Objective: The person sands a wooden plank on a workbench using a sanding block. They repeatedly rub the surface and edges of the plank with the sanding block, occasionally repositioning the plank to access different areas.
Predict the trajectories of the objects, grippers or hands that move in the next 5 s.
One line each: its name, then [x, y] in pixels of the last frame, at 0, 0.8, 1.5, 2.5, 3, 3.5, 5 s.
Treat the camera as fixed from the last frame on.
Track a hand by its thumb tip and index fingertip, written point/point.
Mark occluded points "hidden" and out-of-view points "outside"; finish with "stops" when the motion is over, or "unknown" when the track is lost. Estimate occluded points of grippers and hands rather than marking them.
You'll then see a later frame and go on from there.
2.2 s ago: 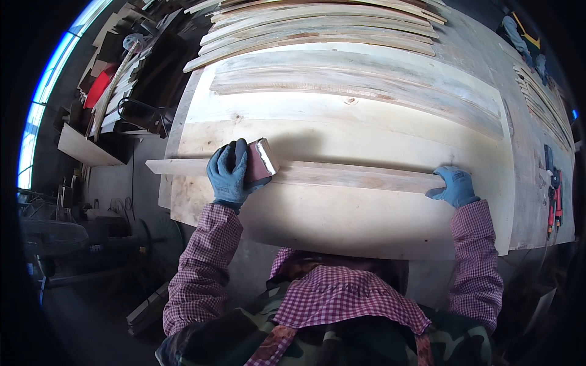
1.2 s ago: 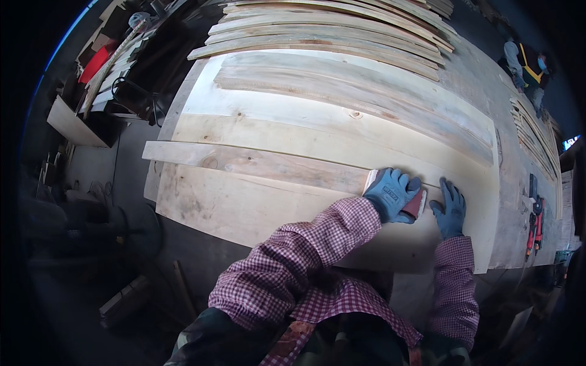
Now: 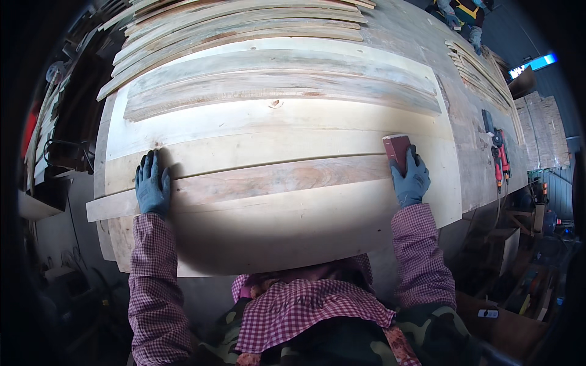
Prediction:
red sanding block: [399, 154] [295, 172] [354, 160] [386, 174] [382, 153] [365, 175] [426, 184]
pale greyish wooden plank: [261, 181] [244, 180] [248, 165] [245, 168] [245, 179] [241, 189] [246, 169]
left hand: [165, 171]/[154, 152] [160, 171]/[153, 151] [208, 198]/[194, 161] [216, 199]/[201, 166] [219, 205]/[202, 180] [199, 210]/[200, 203] [220, 211]/[204, 166]
right hand: [387, 166]/[407, 145] [285, 190]/[302, 155] [340, 172]/[367, 150] [373, 184]/[396, 172] [374, 167]/[388, 142] [364, 191]/[365, 161] [415, 189]/[432, 182]

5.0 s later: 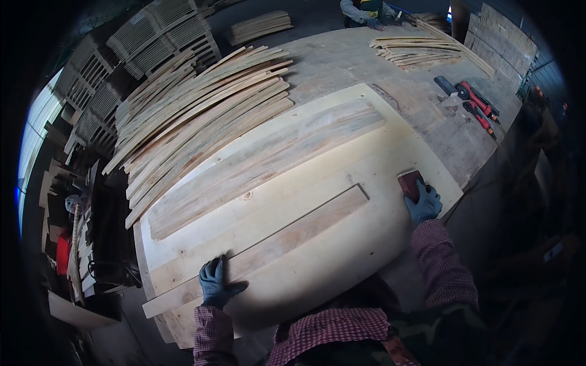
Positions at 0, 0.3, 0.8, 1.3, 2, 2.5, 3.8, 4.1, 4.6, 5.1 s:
red sanding block: [413, 187] [412, 188] [409, 189] [409, 190] [415, 189] [405, 187] hidden hidden [381, 198] [381, 198]
pale greyish wooden plank: [270, 249] [268, 241] [276, 159] [282, 157] [259, 174] [256, 168] stops
pinkish wooden plank: [203, 151] [203, 151] [203, 151] [203, 151] [203, 151] [203, 151] [201, 161] [198, 155] [191, 147] [248, 226]
left hand: [246, 286]/[222, 258] [241, 275]/[222, 249] [251, 189]/[236, 162] [263, 179]/[253, 155] [276, 177]/[263, 152] [212, 250]/[192, 237] [218, 248]/[199, 236] [218, 248]/[200, 236] [220, 243]/[203, 232] [224, 255]/[185, 250]
right hand: [405, 198]/[418, 181] [404, 198]/[418, 183] [400, 199]/[413, 183] [400, 201]/[415, 185] [407, 198]/[420, 182] [403, 201]/[412, 173] [273, 122]/[269, 115] [261, 112]/[260, 105] [224, 121]/[237, 96] [352, 196]/[360, 173]

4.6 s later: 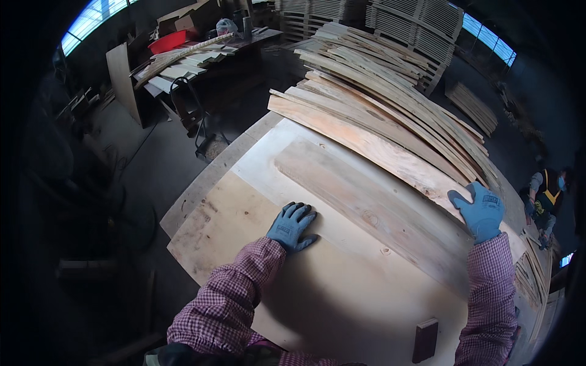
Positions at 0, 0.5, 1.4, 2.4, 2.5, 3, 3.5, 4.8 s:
red sanding block: [425, 340] [425, 340] [461, 316] [454, 326] [426, 313] [458, 329] [415, 319] [431, 344]
pinkish wooden plank: [407, 167] [376, 284] [324, 283] [342, 284] [342, 284] [341, 286] [331, 286] [332, 299]
left hand: [315, 239]/[314, 212] [330, 276]/[329, 253] [304, 290]/[304, 277] [322, 293]/[320, 279] [323, 292]/[321, 278] [323, 293]/[320, 280] [298, 290]/[312, 278] [310, 311]/[319, 289]
right hand: [451, 196]/[470, 191] [431, 338]/[450, 333] [449, 322]/[472, 313] [444, 328]/[460, 323] [413, 318]/[437, 308] [447, 330]/[463, 325] [407, 326]/[423, 314] [417, 353]/[427, 336]

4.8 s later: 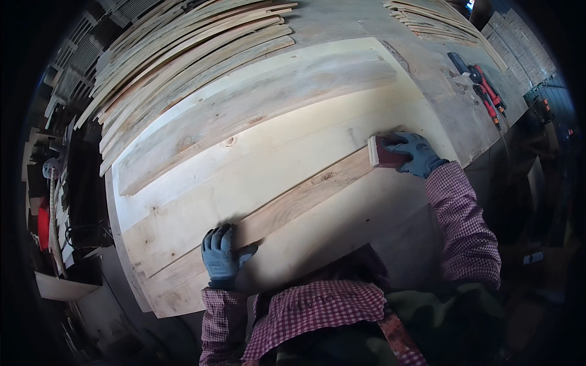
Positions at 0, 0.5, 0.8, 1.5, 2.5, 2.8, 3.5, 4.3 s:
red sanding block: [389, 152] [290, 209] [374, 138] [380, 131] [379, 134] [278, 176] [304, 152] [379, 133]
left hand: [250, 245]/[230, 225] [236, 253]/[216, 225] [225, 261]/[207, 232] stops
right hand: [385, 173]/[373, 150] [305, 219]/[285, 206] [362, 155]/[372, 131] [368, 146]/[382, 124] [364, 149]/[375, 125] [284, 192]/[277, 161] [302, 172]/[301, 141] [362, 149]/[373, 125]

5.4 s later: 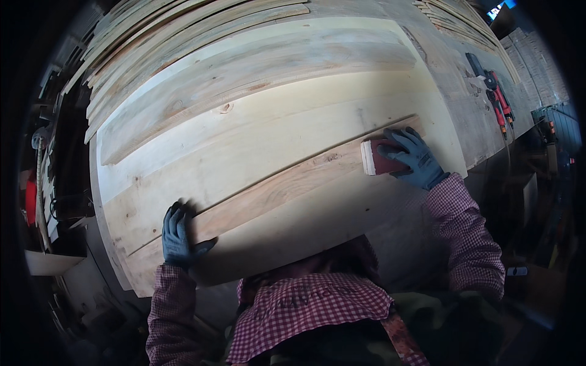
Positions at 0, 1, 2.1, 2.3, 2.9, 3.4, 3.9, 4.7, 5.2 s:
red sanding block: [385, 156] [384, 151] [309, 163] [420, 120] [251, 184] [324, 142] [340, 159] [223, 194] [303, 162]
pinkish wooden plank: [279, 188] [276, 188] [275, 186] [282, 183] [293, 164] [280, 179] [280, 175] [286, 168] [283, 169]
left hand: [211, 238]/[188, 209] [212, 236]/[191, 208] [199, 241]/[180, 211] [189, 248]/[169, 219] [212, 219]/[192, 190] [199, 231]/[176, 203] [198, 230]/[177, 199] [221, 210]/[199, 173] [335, 167]/[319, 131]
right hand: [386, 174]/[371, 149] [382, 176]/[374, 145] [317, 183]/[307, 155] [409, 130]/[422, 111] [263, 200]/[250, 166] [325, 165]/[329, 130] [345, 177]/[330, 153] [294, 130]/[292, 102] [348, 115]/[349, 92]

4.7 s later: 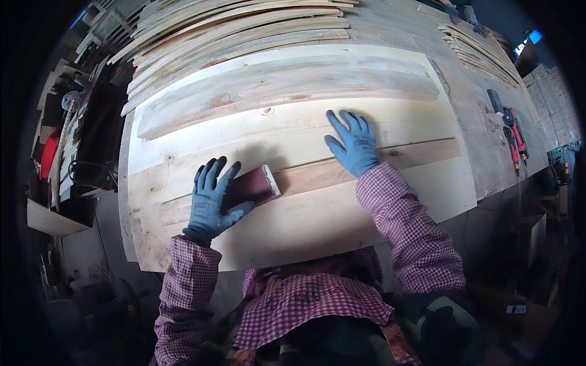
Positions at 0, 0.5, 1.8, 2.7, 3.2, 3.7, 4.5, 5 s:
red sanding block: [250, 188] [327, 172] [149, 224] [200, 233] [191, 244] [196, 238] [153, 226] [242, 199]
pinkish wooden plank: [311, 175] [306, 179] [285, 190] [299, 184] [299, 183] [299, 184] [295, 186] [300, 181]
left hand: [244, 202]/[231, 164] [355, 181]/[345, 146] [163, 203]/[142, 199] [214, 217]/[185, 205] [206, 228]/[177, 218] [209, 225]/[180, 216] [162, 207]/[142, 202] [265, 214]/[254, 173]
right hand: [323, 142]/[325, 116] [372, 137]/[375, 116] [384, 143]/[387, 125] [392, 143]/[394, 125] stops

